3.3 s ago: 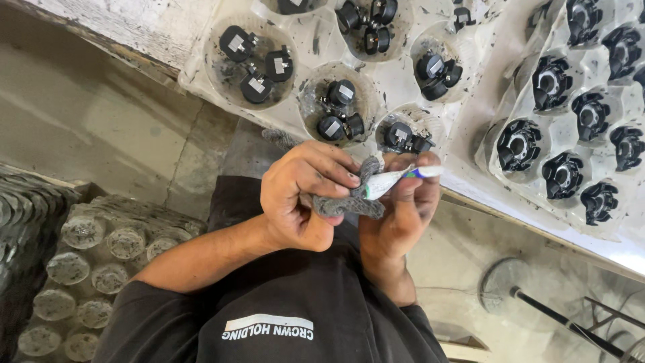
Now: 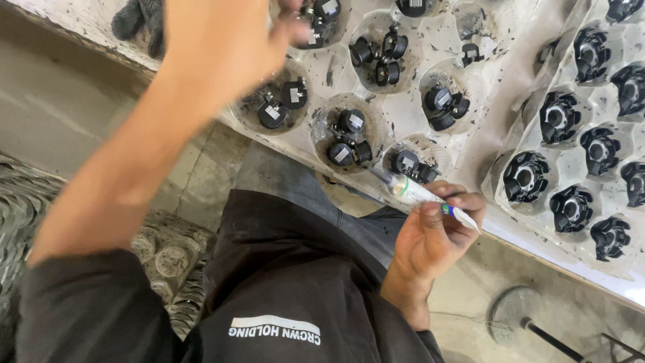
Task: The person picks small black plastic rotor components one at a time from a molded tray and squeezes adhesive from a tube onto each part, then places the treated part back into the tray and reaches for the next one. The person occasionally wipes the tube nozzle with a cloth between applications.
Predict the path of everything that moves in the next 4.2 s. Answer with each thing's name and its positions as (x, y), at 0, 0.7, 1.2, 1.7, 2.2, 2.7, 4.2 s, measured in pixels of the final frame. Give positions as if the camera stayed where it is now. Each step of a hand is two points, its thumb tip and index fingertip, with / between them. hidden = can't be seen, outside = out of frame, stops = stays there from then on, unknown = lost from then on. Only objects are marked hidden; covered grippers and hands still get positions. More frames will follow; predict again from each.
white adhesive tube: (418, 195) (442, 207) (418, 228) (412, 236) stops
small black plastic rotor: (271, 114) (269, 132) (340, 174) (349, 173) (353, 178) (351, 175) (360, 196)
right hand: (431, 205)/(453, 205) (448, 220)/(480, 215) (422, 240)/(459, 248) (412, 242)/(450, 260) (420, 247)/(444, 264) (417, 257)/(443, 265) (428, 242)/(448, 255)

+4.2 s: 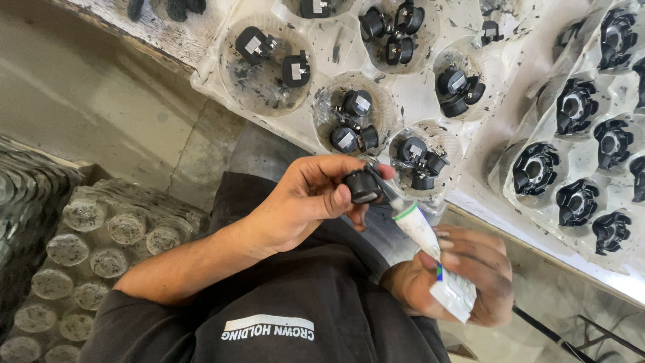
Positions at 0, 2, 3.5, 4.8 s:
white adhesive tube: (421, 234) (479, 218) (430, 239) (439, 239)
small black plastic rotor: (364, 186) (266, 94) stops
small black plastic rotor: hidden outside (377, 170) (382, 182)
left hand: (344, 192)/(373, 172) outside (367, 183)/(386, 149) (361, 192)/(388, 165)
right hand: (436, 238)/(456, 251) (489, 247)/(503, 233) (424, 275)/(457, 268) (439, 266)/(471, 278)

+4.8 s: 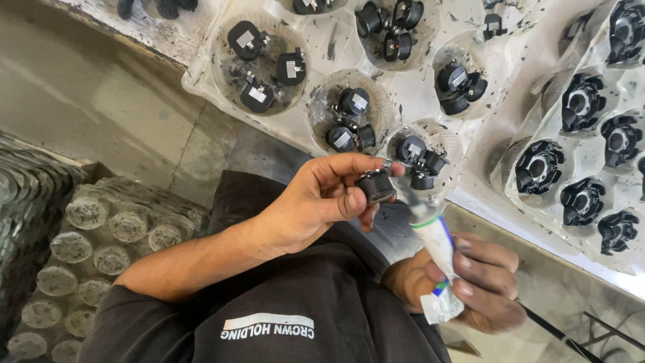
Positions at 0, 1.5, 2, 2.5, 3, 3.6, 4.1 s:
white adhesive tube: (436, 243) (442, 241) (466, 242) (477, 226) (437, 223) (429, 231) (429, 237)
small black plastic rotor: (309, 4) (309, 4) (309, 4) outside (364, 145) (373, 167) (373, 169)
right hand: (436, 272)/(469, 283) (459, 277)/(485, 277) (479, 270)/(512, 274) (489, 252)/(506, 242) (441, 246)/(463, 247) (438, 244)/(454, 247) (429, 265)/(454, 259)

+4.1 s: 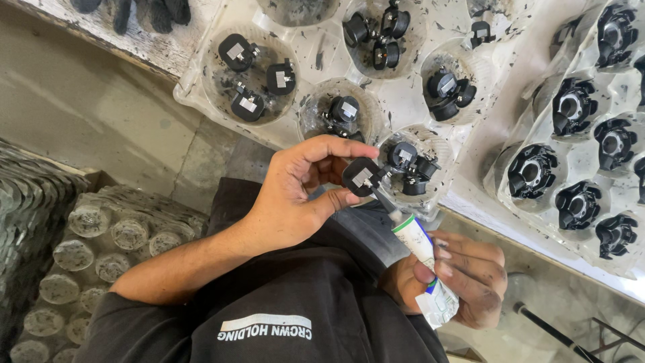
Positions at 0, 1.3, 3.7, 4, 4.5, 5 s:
white adhesive tube: (417, 244) (426, 257) (482, 243) (470, 247) (436, 255) (418, 245)
small black plastic rotor: (362, 176) (372, 205) hidden (292, 11) stops
small black plastic rotor: hidden hidden outside (363, 118) (366, 166) (367, 174)
left hand: (358, 193)/(371, 155) (358, 216)/(377, 186) (349, 0)/outside (354, 135)/(343, 70) (364, 186)/(370, 135) (360, 190)/(378, 151)
right hand: (416, 273)/(443, 266) (434, 281)/(454, 284) (485, 264)/(504, 264) (475, 265)/(495, 273) (438, 276)/(465, 282) (413, 256)/(443, 269)

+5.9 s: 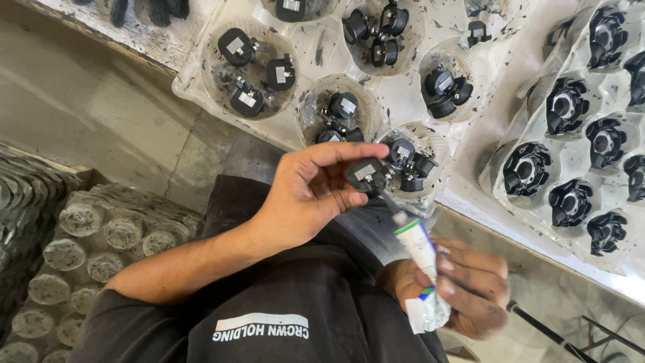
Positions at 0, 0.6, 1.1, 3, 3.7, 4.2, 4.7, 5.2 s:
white adhesive tube: (420, 250) (422, 248) (419, 249) (473, 244) (448, 266) (440, 250) stops
small black plastic rotor: (366, 175) (376, 199) (372, 196) hidden hidden hidden hidden hidden
small black plastic rotor: (356, 25) (356, 25) (356, 25) (386, 25) (401, 178) (397, 180) (396, 181) (391, 178)
left hand: (363, 202)/(382, 155) (363, 207)/(386, 185) (360, 202)/(385, 185) (383, 52)/(388, 28) (385, 188)/(406, 152) (379, 193)/(406, 157) (379, 198)/(405, 158) (382, 205)/(400, 158)
right hand: (420, 281)/(452, 282) (418, 272)/(447, 285) (414, 278)/(442, 286) (486, 267)/(500, 257) (457, 288)/(485, 308) (448, 279)/(478, 294) (448, 291)/(477, 298) (465, 278)/(482, 298)

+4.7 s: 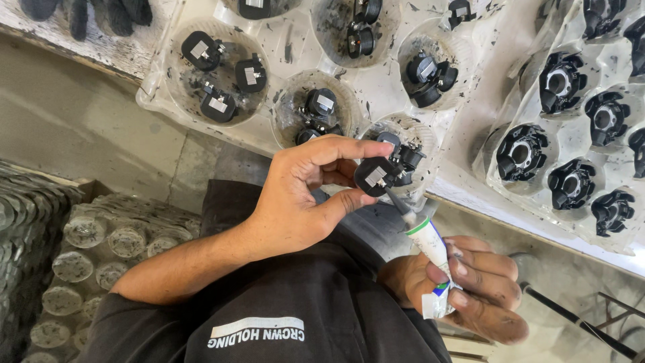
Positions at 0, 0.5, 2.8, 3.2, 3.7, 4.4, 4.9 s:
white adhesive tube: (430, 245) (429, 243) (456, 242) (457, 248) (450, 225) (452, 198) (438, 227)
small black plastic rotor: (375, 175) (371, 173) (327, 13) stops
small black plastic rotor: (360, 41) (360, 41) (360, 41) (362, 83) (366, 135) (382, 134) (390, 152)
left hand: (363, 193)/(385, 150) (367, 200)/(382, 151) (326, 44)/(321, 1) (364, 58)/(378, 55) (369, 111)/(375, 109) (380, 157)/(395, 110) (381, 170)/(405, 124)
right hand: (437, 285)/(470, 290) (455, 271)/(475, 290) (476, 255)/(501, 280) (473, 264)/(495, 282) (472, 234)/(496, 249) (471, 209)/(489, 227) (449, 246)/(475, 266)

